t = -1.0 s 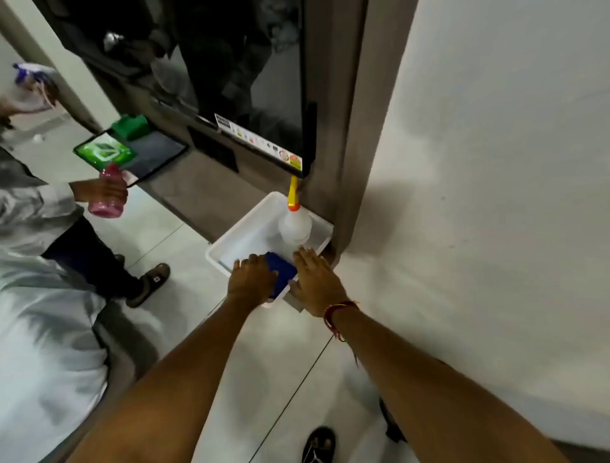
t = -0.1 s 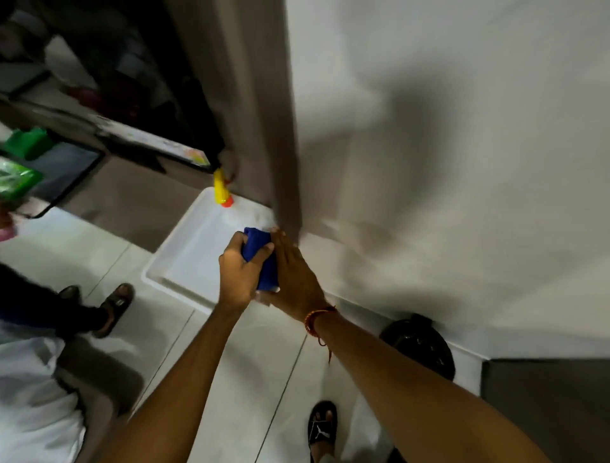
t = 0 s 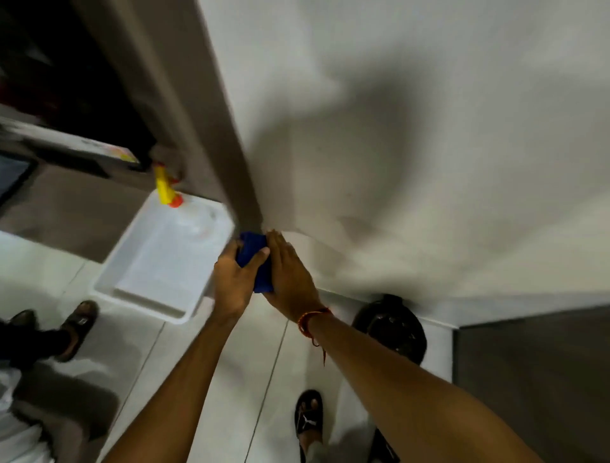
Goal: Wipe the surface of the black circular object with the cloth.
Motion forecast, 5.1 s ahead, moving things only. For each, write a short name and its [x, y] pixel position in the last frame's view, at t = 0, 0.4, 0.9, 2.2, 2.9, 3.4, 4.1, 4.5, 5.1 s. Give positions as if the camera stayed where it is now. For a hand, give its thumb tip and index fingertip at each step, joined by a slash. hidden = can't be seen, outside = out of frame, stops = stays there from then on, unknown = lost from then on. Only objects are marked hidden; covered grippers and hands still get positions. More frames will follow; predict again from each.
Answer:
blue cloth: [255, 262] [395, 335] [411, 330] [401, 340] [393, 337] [385, 331] [378, 350] [379, 323] [393, 365]
left hand: [264, 247]/[256, 245] [376, 328]/[369, 321] [389, 373]/[366, 326] [392, 373]/[371, 326] [394, 368]/[369, 325] [390, 371]/[369, 327] [393, 363]/[390, 342] [388, 327]/[379, 310] [411, 375]/[400, 353]
right hand: [255, 279]/[269, 234] [407, 348]/[406, 315] [418, 342]/[414, 318] [387, 347]/[393, 329] [385, 348]/[386, 330] [375, 339]/[376, 322] [408, 327]/[410, 314] stops

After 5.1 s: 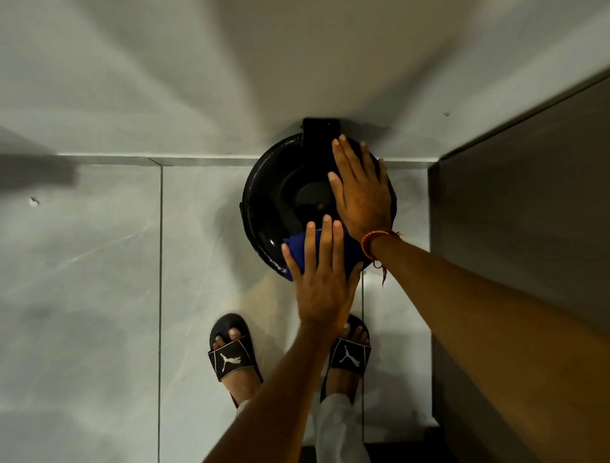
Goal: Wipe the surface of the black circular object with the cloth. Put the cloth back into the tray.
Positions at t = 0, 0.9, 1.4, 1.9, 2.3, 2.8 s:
blue cloth: [322, 253] [298, 243] [297, 172] [313, 232] [320, 251] hidden
left hand: [359, 261]/[333, 227] [322, 243]/[290, 215] [315, 179]/[308, 141] [330, 234]/[309, 203] [312, 241]/[304, 234] unknown
right hand: [332, 173]/[340, 144] [335, 172]/[340, 142] [340, 171]/[342, 141] [336, 171]/[338, 142] [320, 229]/[332, 202] unknown

